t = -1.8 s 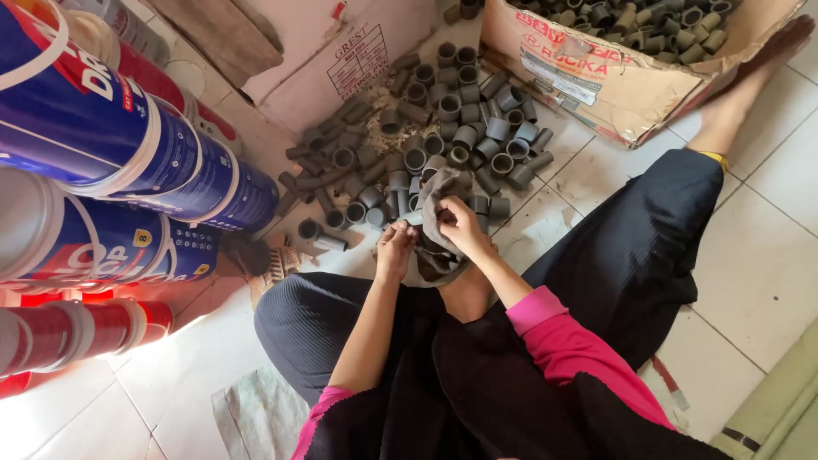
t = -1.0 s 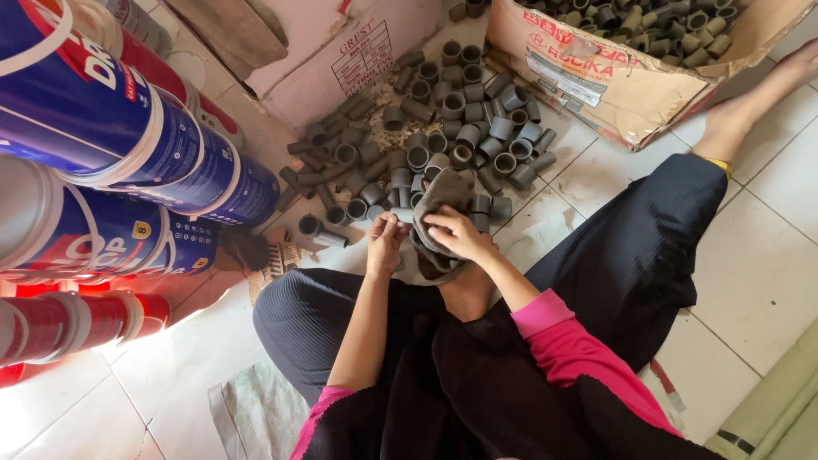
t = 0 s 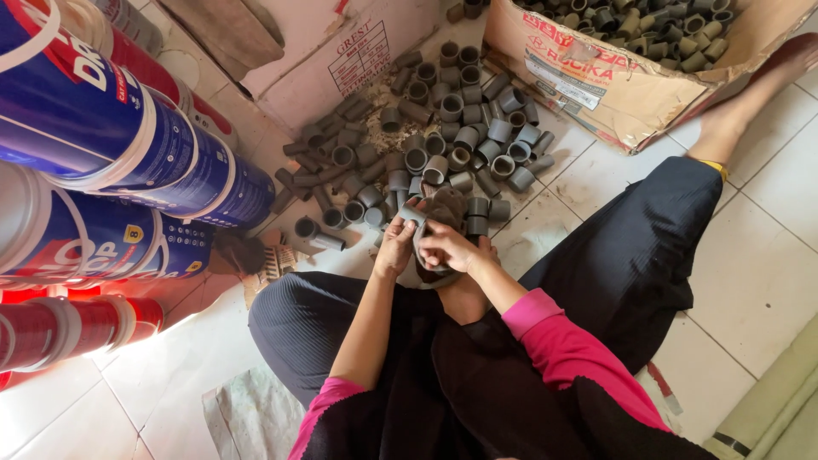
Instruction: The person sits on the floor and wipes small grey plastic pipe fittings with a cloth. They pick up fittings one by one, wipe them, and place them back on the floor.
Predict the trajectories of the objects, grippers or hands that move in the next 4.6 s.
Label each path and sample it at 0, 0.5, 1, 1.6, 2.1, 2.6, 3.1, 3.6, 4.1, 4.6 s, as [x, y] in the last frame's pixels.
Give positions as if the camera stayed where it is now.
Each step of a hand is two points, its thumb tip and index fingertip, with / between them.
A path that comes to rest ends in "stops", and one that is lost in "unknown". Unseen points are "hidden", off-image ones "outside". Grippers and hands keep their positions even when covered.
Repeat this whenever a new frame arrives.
small grey pipe fitting: [412, 215] [404, 218] [404, 217] [378, 205] [401, 215] [409, 221] [401, 218] [419, 230] [425, 223] [420, 221]
left hand: [414, 220]/[413, 199] [418, 216]/[413, 204] [415, 220]/[407, 220] [386, 212]/[383, 213] [403, 222]/[395, 209] [407, 224]/[401, 206] [402, 215]/[397, 210] [414, 219]/[418, 230] [416, 221]/[415, 218] [413, 219]/[410, 206]
right hand: [414, 242]/[406, 223] [420, 247]/[413, 234] [429, 241]/[418, 227] [421, 223]/[424, 214] [424, 228]/[424, 212] [413, 253]/[410, 234] [427, 230]/[422, 224] [424, 232]/[417, 216] [428, 228]/[425, 216] [446, 221]/[438, 208]

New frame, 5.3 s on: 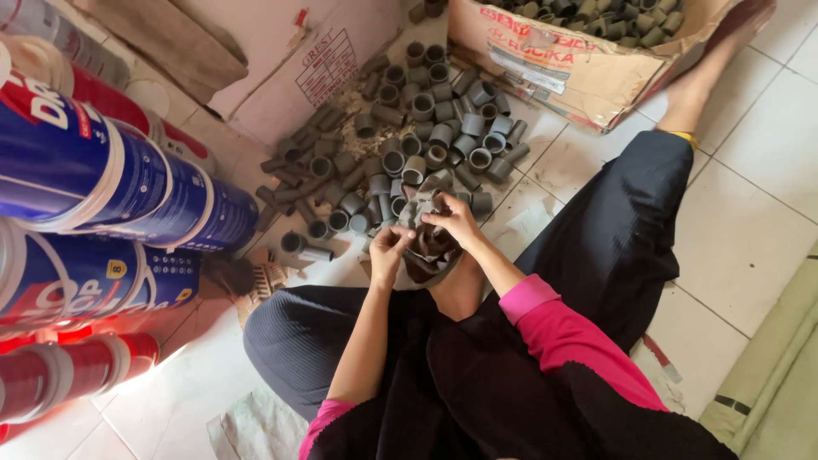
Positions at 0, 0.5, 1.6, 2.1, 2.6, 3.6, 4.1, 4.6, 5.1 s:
grey-brown wiping cloth: [429, 225] [429, 232] [409, 218] [382, 227] [380, 224] [385, 225] [386, 226] [387, 227] [395, 226]
small grey pipe fitting: [408, 222] [410, 218] [431, 201] [425, 224] [418, 221] [417, 222] [412, 227] [405, 223] hidden
left hand: [416, 229]/[410, 227] [401, 226]/[398, 226] [381, 233]/[380, 225] [406, 234]/[390, 210] [407, 231]/[404, 226] [409, 224]/[407, 224] [418, 231]/[403, 229] [392, 222]/[393, 231] [400, 229]/[394, 224]
right hand: [412, 219]/[427, 211] [411, 228]/[418, 214] [435, 209]/[441, 202] [417, 236]/[421, 223] [411, 222]/[415, 219] [417, 210]/[424, 218] [416, 213]/[422, 219] [414, 215]/[417, 215] [409, 234]/[414, 210]

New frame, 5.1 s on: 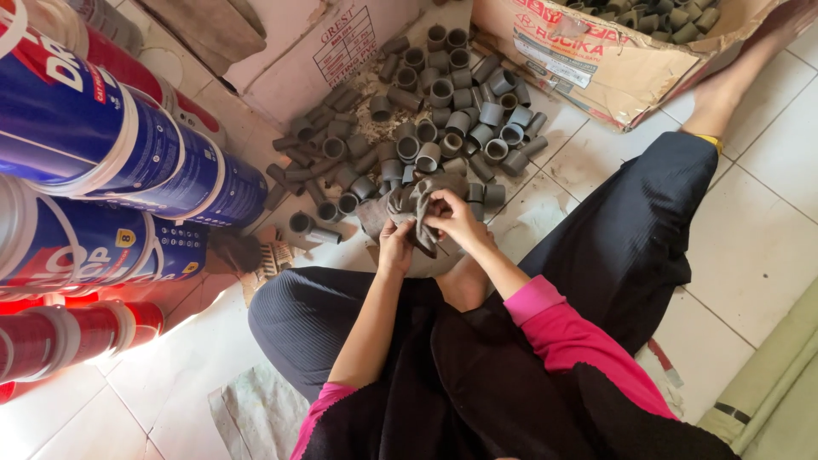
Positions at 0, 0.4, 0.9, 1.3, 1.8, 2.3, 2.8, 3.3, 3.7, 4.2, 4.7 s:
left hand: [412, 215]/[406, 211] [420, 221]/[417, 219] [421, 219]/[415, 216] [418, 220]/[415, 225] [422, 216]/[416, 219] [412, 211]/[409, 209] [419, 218]/[416, 211] [403, 212]/[396, 202] [406, 214]/[401, 204] [408, 211]/[394, 197] [428, 221]/[415, 203]
right hand: [421, 221]/[428, 198] [432, 214]/[430, 200] [423, 217]/[430, 203] [421, 219]/[432, 208] [422, 229]/[428, 210] [425, 220]/[431, 202] [424, 211]/[432, 208] [425, 214]/[431, 196] [420, 218]/[415, 212] [422, 216]/[430, 203] [429, 220]/[435, 211]

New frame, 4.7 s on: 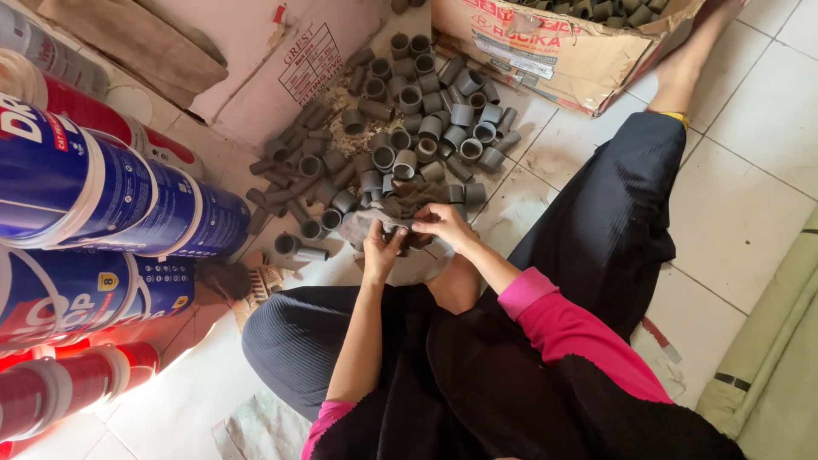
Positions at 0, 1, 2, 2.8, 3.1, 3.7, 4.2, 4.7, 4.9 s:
small grey pipe fitting: [459, 167] [459, 167] [431, 188] [422, 216] [416, 215] [391, 219] [400, 224] [395, 232] [387, 229]
left hand: [408, 229]/[393, 212] [365, 217]/[373, 208] [374, 218]/[389, 212] [411, 242]/[405, 233] [403, 232]/[404, 239] [369, 216]/[376, 227] [392, 229]/[386, 225] [383, 229]/[379, 228] [375, 218]/[376, 229]
right hand: [409, 227]/[414, 218] [501, 121]/[505, 99] [439, 195]/[439, 174] [426, 210]/[428, 209] [419, 221]/[415, 205] [432, 210]/[430, 203] [403, 218]/[402, 204] [401, 233]/[382, 222] [400, 232]/[385, 225]

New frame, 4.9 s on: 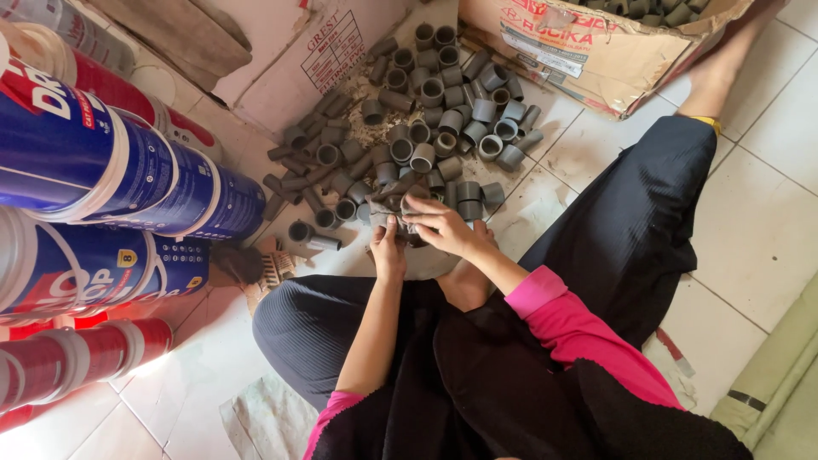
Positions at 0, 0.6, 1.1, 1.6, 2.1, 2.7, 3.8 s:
small grey pipe fitting: [404, 222] [413, 212] [414, 219] hidden hidden [415, 232] [423, 209]
right hand: [418, 226]/[403, 218] [427, 206]/[431, 202] [424, 234]/[419, 224] [431, 217]/[427, 209] [420, 220]/[411, 209] [413, 227]/[412, 221] [425, 212]/[428, 195]

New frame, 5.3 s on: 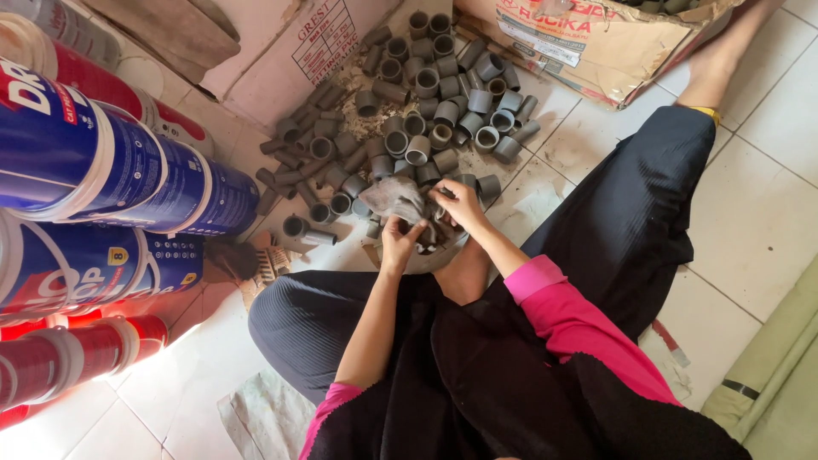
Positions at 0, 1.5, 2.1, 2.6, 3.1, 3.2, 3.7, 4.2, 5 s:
grey-brown wiping cloth: [404, 208] [409, 214] [418, 210] [420, 208] [415, 205] [415, 203] [419, 198] [404, 199] [415, 209]
small grey pipe fitting: [441, 195] [418, 214] [509, 109] hidden hidden hidden hidden hidden hidden
small grey pipe fitting: hidden hidden hidden hidden [531, 91] [532, 79] [534, 80] [435, 195] [403, 206]
left hand: [427, 221]/[414, 214] [405, 206]/[393, 202] [389, 203]/[384, 198] [394, 202]/[387, 195] [389, 199]/[381, 194] [390, 198]/[382, 193] [396, 190]/[389, 185] [415, 211]/[410, 203] [391, 219]/[381, 219]
right hand: [432, 195]/[432, 193] [424, 213]/[414, 210] [511, 119]/[520, 99] [542, 87]/[568, 54] [532, 95]/[541, 79] [536, 92]/[549, 75] [531, 88]/[542, 72] [440, 202]/[440, 179] [443, 193]/[447, 188]

